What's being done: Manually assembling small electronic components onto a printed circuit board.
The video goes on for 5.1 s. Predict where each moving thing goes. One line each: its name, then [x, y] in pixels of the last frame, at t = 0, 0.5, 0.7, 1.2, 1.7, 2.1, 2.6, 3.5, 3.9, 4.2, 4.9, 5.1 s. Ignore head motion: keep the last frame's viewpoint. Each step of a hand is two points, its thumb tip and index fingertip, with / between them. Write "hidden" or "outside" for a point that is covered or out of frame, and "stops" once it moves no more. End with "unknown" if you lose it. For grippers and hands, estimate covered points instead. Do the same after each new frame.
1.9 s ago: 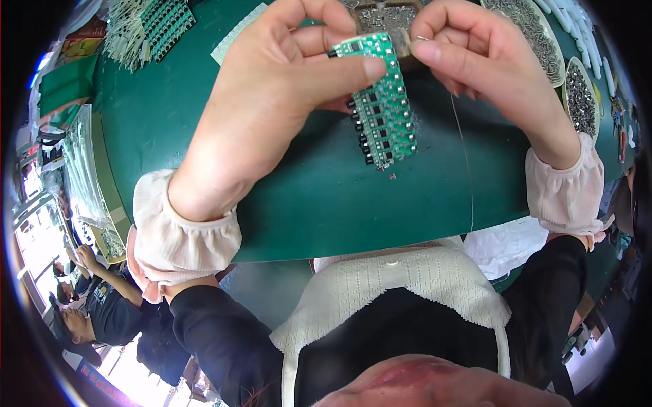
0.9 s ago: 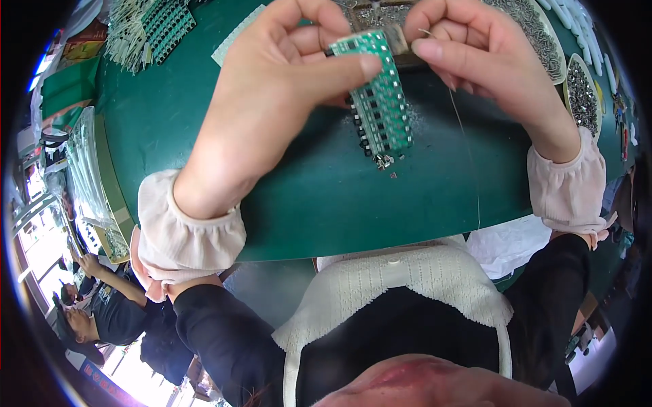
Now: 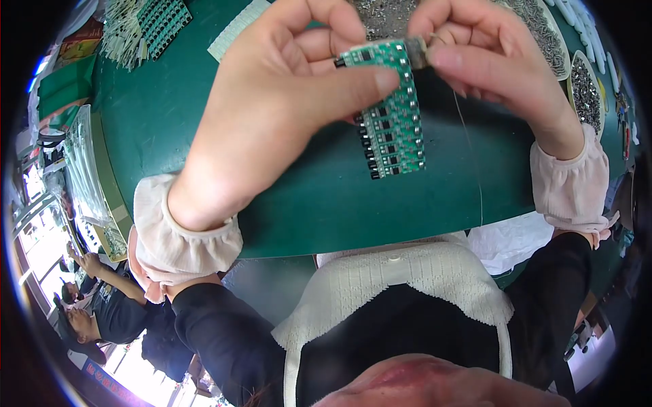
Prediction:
green and white circuit board panel: [388, 110] [403, 144] [428, 150] [420, 144] [387, 156] [375, 172] [351, 167] [397, 170] [400, 173] [399, 165] [415, 156] [415, 153]
thin solder wire: [466, 130] [478, 192] [481, 191] [481, 196] [507, 153] [554, 128] [560, 126] [555, 123] [556, 125] [557, 125] [486, 158] [486, 154]
small scorched wooden block: [417, 52] [431, 132] [433, 141] [426, 135] [435, 102] stops
left hand: [398, 76]/[374, 30] [367, 148]/[382, 128] [379, 151]/[394, 155] [370, 140]/[400, 133] [362, 158]/[383, 127] [334, 167]/[368, 144] [337, 163]/[366, 127] [371, 138]/[390, 121] [375, 147]/[399, 125] [374, 139]/[395, 113] [377, 139]/[386, 110] [376, 137]/[385, 108]
right hand: [427, 42]/[413, 34] [451, 146]/[444, 127] [451, 151]/[446, 133] [439, 143]/[436, 126] [474, 89]/[484, 82] [521, 27]/[524, 18] [527, 25]/[531, 21] [518, 21]/[516, 13] [526, 18]/[525, 11] [524, 17]/[526, 9] [435, 106]/[433, 93] [438, 105]/[437, 93]

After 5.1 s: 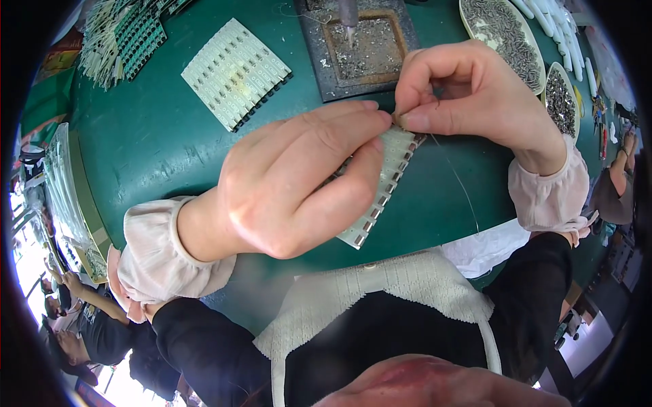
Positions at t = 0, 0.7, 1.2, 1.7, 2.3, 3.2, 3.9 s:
green and white circuit board panel: [386, 179] [353, 164] [294, 43] [291, 33] [290, 38] [385, 187] [392, 174]
thin solder wire: [455, 176] [455, 103] [463, 147] [451, 144] [445, 145] [440, 185] [434, 169]
left hand: [349, 163]/[358, 138] [354, 157]/[358, 131] [297, 47]/[324, 45] [278, 39]/[312, 34] [268, 39]/[301, 30] [348, 165]/[361, 140] [349, 173]/[370, 145]
right hand: [410, 129]/[409, 118] [422, 74]/[430, 80] [407, 58]/[418, 48] [407, 43]/[421, 36] [394, 44]/[407, 37] [411, 142]/[397, 118] [424, 123]/[423, 105]

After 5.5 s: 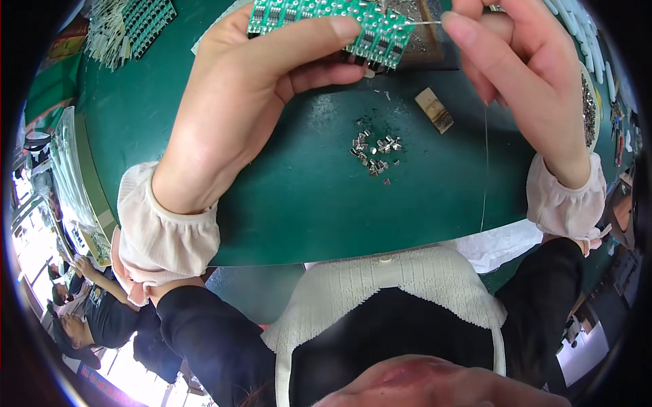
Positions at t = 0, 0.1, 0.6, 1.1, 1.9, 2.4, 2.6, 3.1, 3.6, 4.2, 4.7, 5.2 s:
green and white circuit board panel: [331, 12] [330, 8] [356, 26] [336, 27] [379, 123] [426, 142] [427, 146] [423, 151] [419, 153] [385, 82] [349, 32] [344, 26]
thin solder wire: [487, 137] [483, 135] [477, 136] [512, 138] [539, 131] [507, 151] [474, 168] [472, 173] [472, 171] [508, 152] [473, 135] [467, 132]
left hand: [304, 25]/[323, 12] [297, 19]/[323, 6] [319, 19]/[336, 12] [321, 31]/[340, 25] [378, 145]/[386, 134] [364, 157]/[396, 134] [367, 162]/[396, 131] [368, 158]/[397, 127] [377, 159]/[396, 135] [350, 99]/[356, 84] [302, 11]/[329, 5] [312, 9]/[332, 15]
right hand: [445, 31]/[458, 26] [443, 29]/[458, 24] [441, 27]/[457, 22] [478, 10]/[484, 18] [527, 24]/[530, 25] [486, 37]/[495, 30] [454, 110]/[454, 94] [441, 124]/[441, 108] [449, 124]/[446, 110] [470, 42]/[476, 40] [442, 29]/[456, 24] [436, 26]/[447, 20]

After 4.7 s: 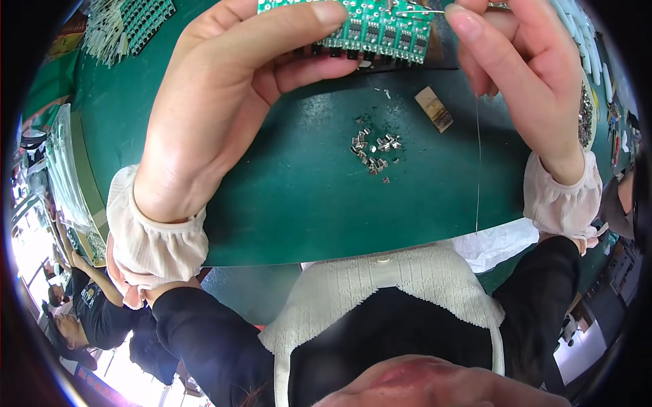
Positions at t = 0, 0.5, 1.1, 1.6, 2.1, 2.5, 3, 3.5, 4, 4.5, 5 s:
green and white circuit board panel: [351, 25] [346, 19] [381, 124] [435, 179] [432, 186] [428, 139] [420, 156] [432, 143] [367, 31] [361, 22] [374, 33]
thin solder wire: [478, 132] [472, 130] [468, 156] [470, 194] [470, 196] [472, 183] [471, 183] [485, 149] [482, 129] [475, 126] [492, 123]
left hand: [303, 3]/outside [314, 1]/[334, 8] [354, 122]/[388, 106] [403, 204]/[413, 156] [392, 201]/[413, 169] [369, 157]/[402, 135] [367, 156]/[400, 126] [374, 170]/[409, 141] [318, 19]/[337, 15] [304, 8]/[330, 2] [327, 15]/[346, 11]
right hand: [447, 24]/[461, 21] [440, 21]/[451, 16] [448, 99]/[439, 77] [455, 158]/[448, 136] [465, 162]/[455, 144] [445, 152]/[445, 127] [434, 137]/[442, 116] [458, 24]/[469, 31] [451, 32]/[470, 25] [443, 26]/[460, 20] outside

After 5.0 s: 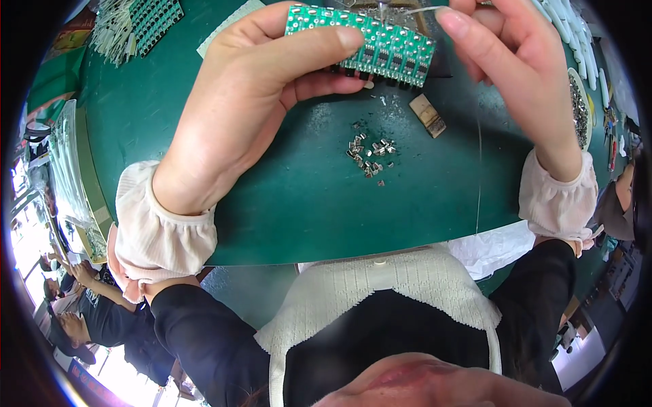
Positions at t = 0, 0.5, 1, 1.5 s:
green and white circuit board panel: [367, 45] [378, 106] [399, 149] [421, 147]
thin solder wire: [480, 127] [527, 127] [532, 132] [462, 162]
left hand: [323, 29]/[341, 24] [361, 108]/[358, 95] [360, 155]/[388, 137] [359, 158]/[388, 139]
right hand: [446, 10]/[462, 8] [516, 36]/[518, 33] [515, 38]/[518, 35] [453, 105]/[451, 87]

